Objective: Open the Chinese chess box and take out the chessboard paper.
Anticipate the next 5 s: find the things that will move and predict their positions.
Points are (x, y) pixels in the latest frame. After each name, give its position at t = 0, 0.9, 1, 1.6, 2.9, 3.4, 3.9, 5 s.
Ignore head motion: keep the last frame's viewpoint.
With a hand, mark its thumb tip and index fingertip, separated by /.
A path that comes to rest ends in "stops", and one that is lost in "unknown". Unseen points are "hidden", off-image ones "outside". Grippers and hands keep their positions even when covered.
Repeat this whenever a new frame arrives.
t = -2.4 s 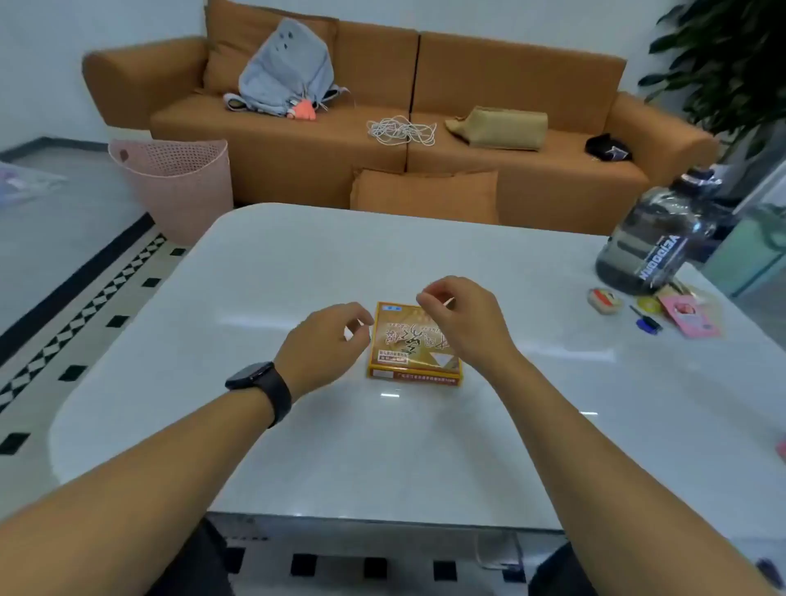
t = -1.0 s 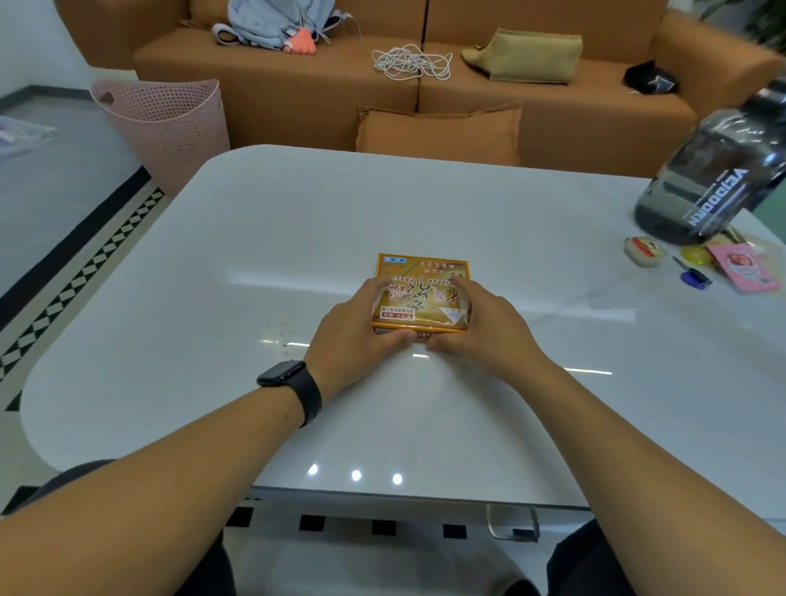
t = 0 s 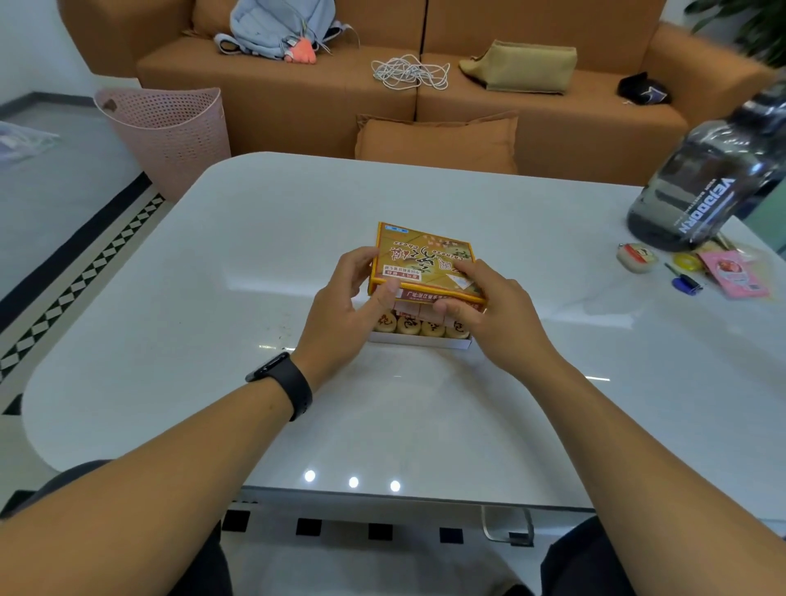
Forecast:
yellow chess box lid: (425, 264) (412, 235) (407, 235) (281, 243) (232, 240) stops
white box tray of chess pieces: (420, 327) (420, 327) (420, 327) (420, 327) (423, 308) (390, 293) (323, 274) (309, 267)
red-lined chessboard paper: (420, 310) (420, 310) (420, 310) (420, 310) (420, 310) (392, 283) (328, 266) (362, 276)
round wooden piece with black character: (457, 328) (457, 328) (457, 328) (457, 328) (457, 328) (418, 317) (354, 296) hidden
round wooden piece with black character: (432, 328) (432, 328) (432, 328) (432, 328) (432, 328) (394, 313) hidden hidden
round wooden piece with black character: (409, 324) (409, 324) (409, 324) (409, 324) (409, 324) (370, 308) hidden hidden
left hand: (394, 284)/(382, 255) (339, 234)/(339, 216) (339, 237)/(333, 213) (268, 259)/(218, 202) (431, 340)/(403, 274) (384, 313)/(368, 263) (334, 287)/(312, 240) (354, 288)/(348, 292)
right hand: (436, 298)/(452, 261) (472, 257)/(468, 225) (468, 258)/(462, 234) (345, 249)/(337, 262) (467, 290)/(468, 276) (433, 294)/(432, 281) (370, 282)/(373, 264) (419, 309)/(407, 292)

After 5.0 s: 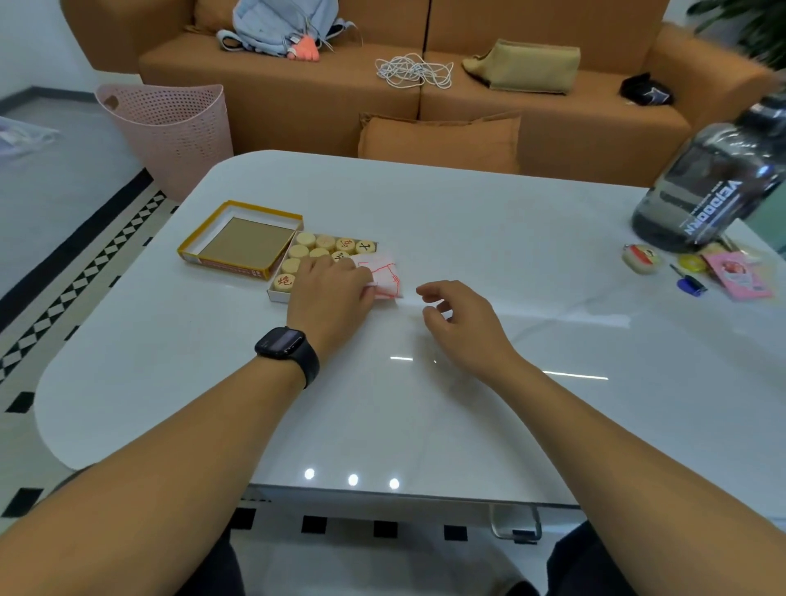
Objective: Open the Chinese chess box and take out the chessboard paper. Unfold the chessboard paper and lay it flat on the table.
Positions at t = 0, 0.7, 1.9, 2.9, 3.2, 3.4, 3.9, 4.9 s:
red-lined chessboard paper: (376, 276) (420, 304) (409, 277) (419, 282) (417, 286) (417, 287) (428, 270) (424, 298)
left hand: (364, 287)/(358, 291) (402, 273)/(400, 268) (387, 271)/(397, 274) (410, 280)/(412, 281) (427, 286)/(413, 275) (428, 287)/(413, 272) (374, 276)/(377, 262) (392, 277)/(391, 265)
right hand: (430, 309)/(418, 291) (439, 285)/(429, 295) (454, 277)/(460, 264) (435, 283)/(425, 286) (430, 289)/(422, 282) (427, 296)/(427, 277) (482, 267)/(482, 263) (451, 286)/(449, 284)

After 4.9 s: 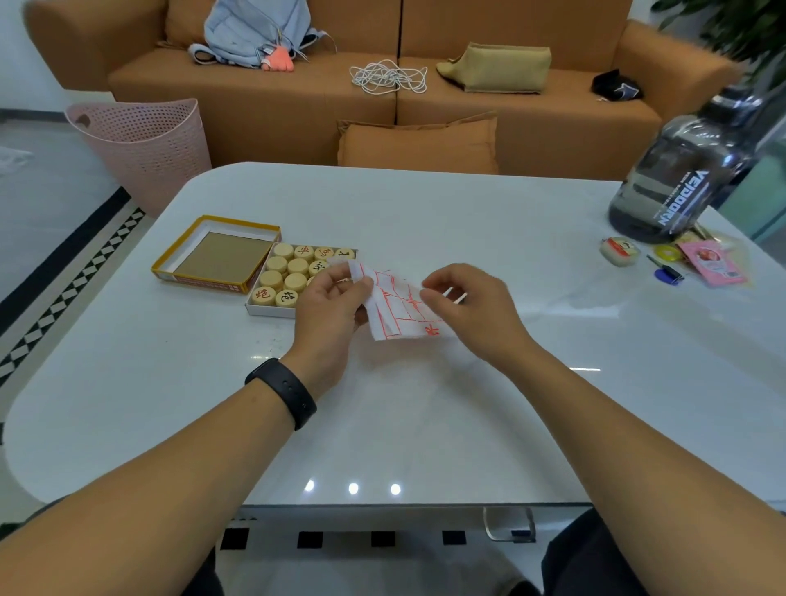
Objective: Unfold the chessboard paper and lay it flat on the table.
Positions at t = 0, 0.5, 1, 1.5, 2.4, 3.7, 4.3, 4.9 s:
red-lined chessboard paper: (400, 305) (399, 312) (404, 313) (414, 287) (415, 283) (411, 323) (407, 334) (438, 294)
left hand: (369, 285)/(367, 273) (391, 287)/(395, 287) (392, 288)/(399, 290) (353, 269)/(360, 274) (317, 268)/(319, 275) (361, 272)/(358, 257) (382, 271)/(399, 272) (369, 263)/(374, 250)
right hand: (428, 291)/(426, 288) (410, 291)/(407, 297) (418, 286)/(408, 302) (480, 251)/(466, 267) (510, 268)/(510, 297) (416, 275)/(408, 249) (410, 278)/(411, 286) (468, 245)/(459, 251)

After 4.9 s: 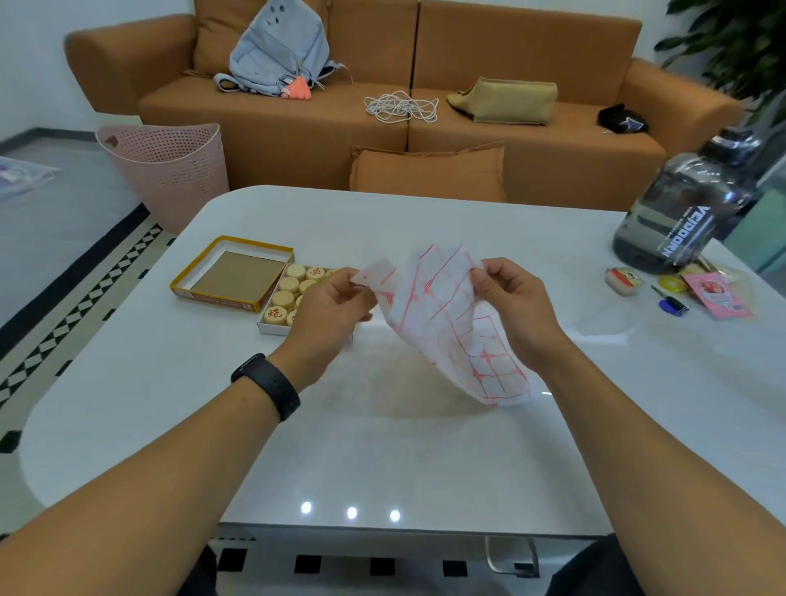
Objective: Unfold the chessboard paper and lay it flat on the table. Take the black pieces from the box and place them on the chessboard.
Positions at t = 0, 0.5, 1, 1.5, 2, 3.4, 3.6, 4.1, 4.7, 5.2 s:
red-lined chessboard paper: (445, 320) (442, 331) (453, 370) (459, 377) (470, 360) (453, 307) (447, 301) stops
left hand: (380, 288)/(384, 275) (333, 267)/(339, 267) (333, 291)/(325, 287) (448, 407)/(452, 371) (445, 408)/(448, 360) (427, 368)/(425, 332) (426, 371)/(426, 333) (427, 362)/(427, 328) (406, 352)/(413, 337) (300, 308)/(305, 306)
right hand: (475, 273)/(466, 278) (540, 254)/(535, 259) (534, 290)/(538, 296) (507, 305)/(502, 283) (453, 337)/(479, 306) (469, 323)/(481, 313) (463, 342)/(473, 335) (471, 343)/(481, 346) (465, 356)/(477, 328) (353, 313)/(355, 318)

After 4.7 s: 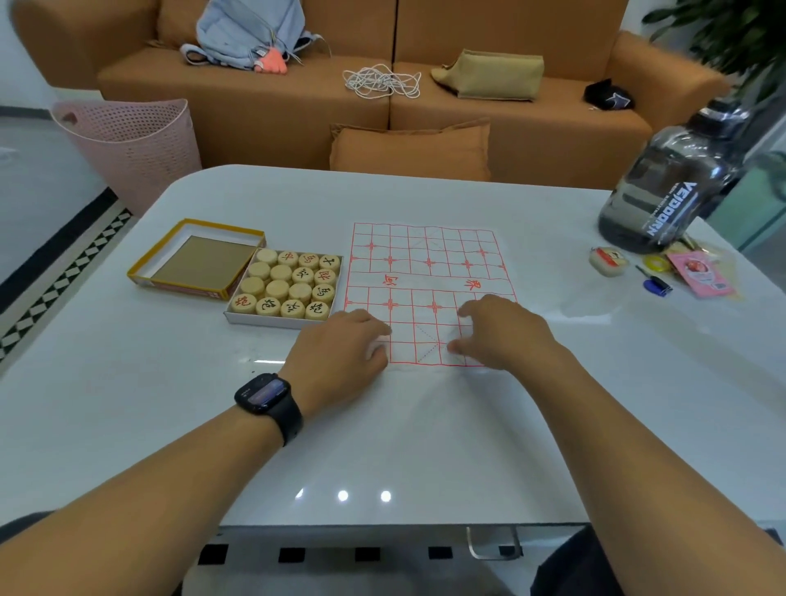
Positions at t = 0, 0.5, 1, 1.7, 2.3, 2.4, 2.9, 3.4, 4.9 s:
round wooden piece with black character: (317, 310) (317, 310) (312, 309) (314, 304) (430, 343) (426, 339) (369, 317) stops
round wooden piece with black character: (292, 308) (292, 308) (291, 307) (292, 304) (344, 345) (352, 344) (331, 336) (348, 327) hidden
left hand: (383, 340)/(391, 324) (269, 296)/(274, 293) (279, 305)/(275, 307) (297, 302)/(280, 304) (353, 343)/(347, 331) (359, 344)/(354, 330) (337, 336)/(330, 319) (353, 333)/(331, 319) (272, 305)/(254, 303)
right hand: (446, 342)/(458, 313) (326, 300)/(328, 305) (304, 312)/(331, 303) (312, 308)/(341, 312) (422, 352)/(430, 347) (418, 346)/(427, 339) (364, 320)/(374, 316) (359, 336)/(351, 306) (313, 290)/(321, 278)

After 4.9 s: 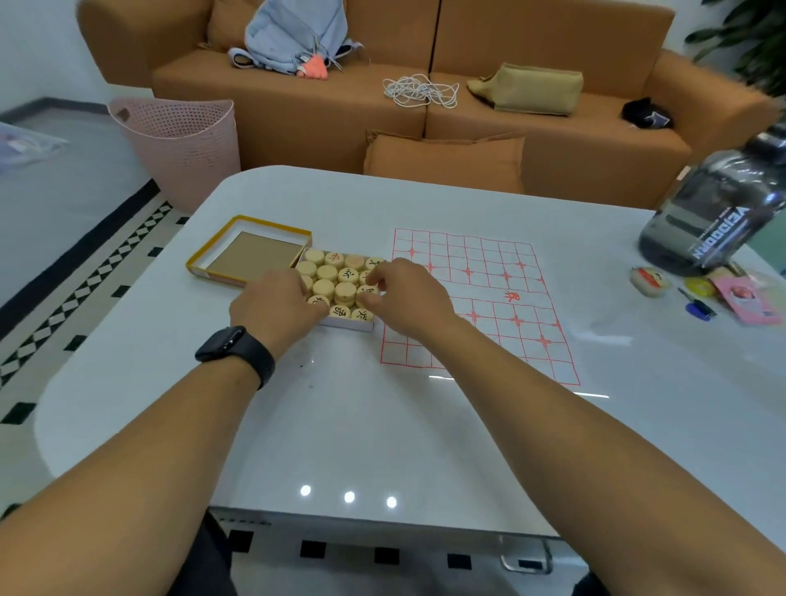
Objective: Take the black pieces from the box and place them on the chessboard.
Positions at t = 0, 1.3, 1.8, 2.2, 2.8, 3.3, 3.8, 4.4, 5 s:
round wooden piece with black character: (318, 302) (391, 328) (388, 328) (383, 333) (411, 345) (489, 320) (548, 335) stops
round wooden piece with black character: (367, 292) (456, 343) (435, 337) (409, 358) stops
left hand: (322, 303)/(305, 300) (400, 330)/(394, 310) (395, 332)/(391, 309) (388, 337)/(389, 309) (413, 356)/(403, 330) (417, 350)/(416, 328) (412, 350)/(413, 341) (332, 306)/(326, 308) (342, 307)/(329, 304)
right hand: (362, 291)/(368, 280) (452, 344)/(455, 327) (432, 341)/(434, 325) (405, 360)/(411, 351) (414, 355)/(409, 327) (484, 323)/(494, 311) (542, 331)/(558, 335) (404, 304)/(411, 296) (367, 297)/(379, 288)

